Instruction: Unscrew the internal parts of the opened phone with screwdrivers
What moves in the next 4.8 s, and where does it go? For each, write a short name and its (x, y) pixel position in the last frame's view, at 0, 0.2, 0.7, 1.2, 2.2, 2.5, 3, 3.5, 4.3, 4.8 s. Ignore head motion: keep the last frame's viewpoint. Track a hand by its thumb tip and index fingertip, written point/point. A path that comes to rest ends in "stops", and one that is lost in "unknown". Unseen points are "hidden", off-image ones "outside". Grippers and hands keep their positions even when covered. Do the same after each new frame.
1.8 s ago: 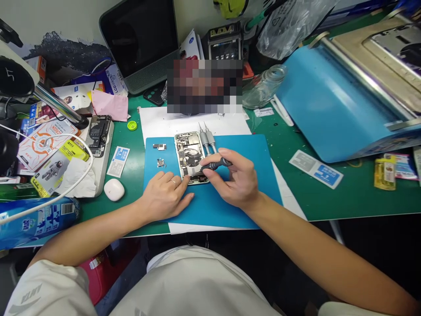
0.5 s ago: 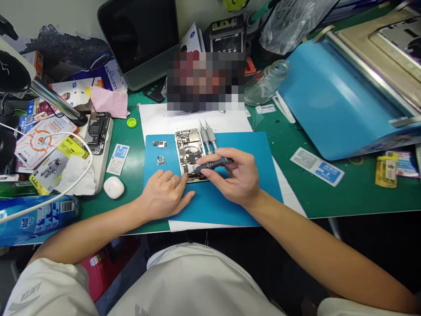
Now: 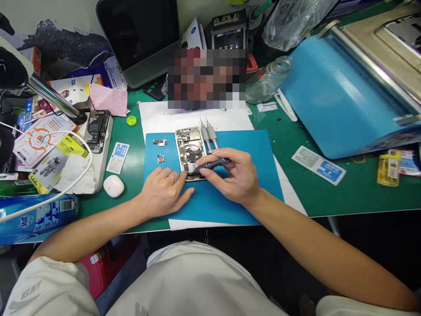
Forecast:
left hand: (195, 189)/(185, 174) (194, 188)/(186, 174) (192, 185)/(186, 172) (191, 184)/(186, 173) (190, 182)/(187, 174) stops
right hand: (201, 172)/(211, 153) (201, 171)/(212, 154) (201, 170)/(212, 154) (201, 170)/(212, 153) (200, 170)/(210, 153) (200, 170)/(211, 153) (202, 170)/(214, 153) (202, 170)/(215, 152) (203, 172)/(218, 154) (204, 172)/(220, 153)

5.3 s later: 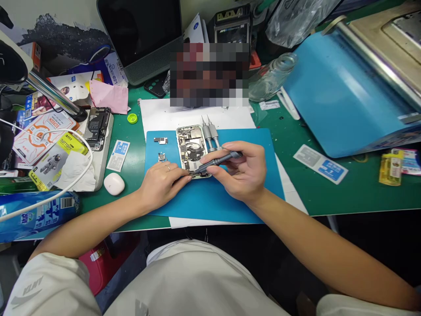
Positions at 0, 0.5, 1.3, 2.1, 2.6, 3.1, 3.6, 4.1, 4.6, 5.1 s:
dark grey precision screwdriver: (216, 161) (215, 161) (216, 160) (218, 158) (215, 159) (215, 157) (215, 158) (214, 157) (217, 154) (213, 152)
left hand: (192, 177)/(187, 177) (193, 179)/(188, 178) (194, 180)/(188, 178) (192, 177)/(188, 177) (190, 176)/(187, 177) (192, 178)/(187, 176) (190, 176)/(188, 177) (191, 177)/(187, 176) (189, 176)/(184, 167) (190, 188)/(186, 182)
right hand: (206, 170)/(222, 150) (206, 170)/(220, 150) (207, 168)/(221, 147) (208, 166)/(227, 142) (207, 169)/(224, 142) (209, 167)/(225, 137) (209, 168)/(226, 138) (208, 167)/(224, 137) (209, 164)/(232, 133) (207, 159)/(222, 134)

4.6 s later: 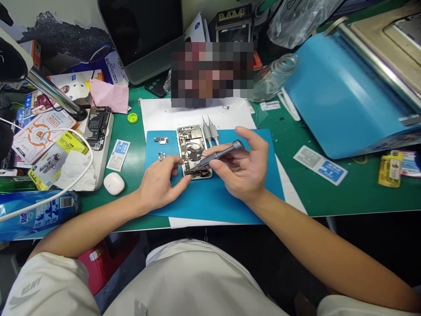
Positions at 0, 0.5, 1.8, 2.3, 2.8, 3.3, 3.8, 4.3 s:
dark grey precision screwdriver: (217, 154) (213, 152) (200, 156) (197, 158) (194, 162) (188, 164) stops
left hand: (189, 177)/(184, 167) (190, 189)/(186, 182) (199, 213)/(188, 176) (199, 213)/(188, 176) (198, 212)/(188, 176) (197, 211)/(188, 176) (197, 210)/(188, 177) (195, 208)/(189, 176)
right hand: (210, 165)/(233, 133) (208, 159)/(223, 135) (197, 165)/(202, 146) (195, 166)/(199, 148) (194, 168)/(195, 152) (195, 170)/(190, 157) stops

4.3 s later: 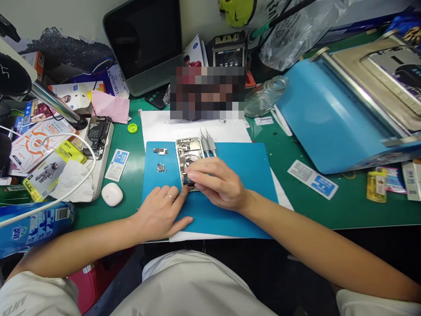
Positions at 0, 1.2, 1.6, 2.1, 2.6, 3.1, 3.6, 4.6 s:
dark grey precision screwdriver: (187, 178) (192, 181) (215, 162) (236, 150) (234, 142) (223, 142) (226, 138) (221, 141)
right hand: (196, 184)/(190, 176) (192, 184)/(189, 175) (207, 169)/(217, 146) (222, 157)/(242, 127) (236, 148)/(222, 150) (227, 151)/(215, 155) (223, 149)/(217, 147) (226, 157)/(219, 160)

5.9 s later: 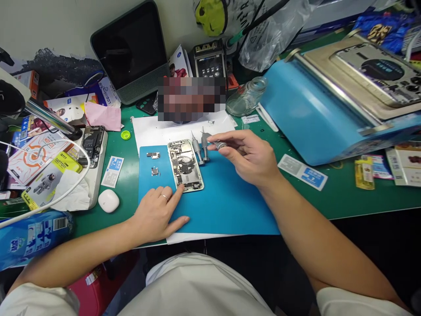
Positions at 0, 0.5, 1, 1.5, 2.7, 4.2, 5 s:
silver precision screwdriver: (220, 144) (222, 143) (234, 138) (230, 136) (200, 166) (201, 162) (202, 161)
left hand: (190, 220)/(183, 187) (191, 220)/(184, 187) (190, 219)/(184, 186) (191, 220)/(185, 186) (192, 219)/(183, 186) (185, 187)/(181, 178) (182, 183)/(181, 182)
right hand: (216, 151)/(214, 140) (218, 148)/(212, 137) (235, 138)/(240, 121) (222, 144)/(229, 121) (194, 170)/(197, 156) (197, 168)/(208, 145) (198, 167)/(207, 145)

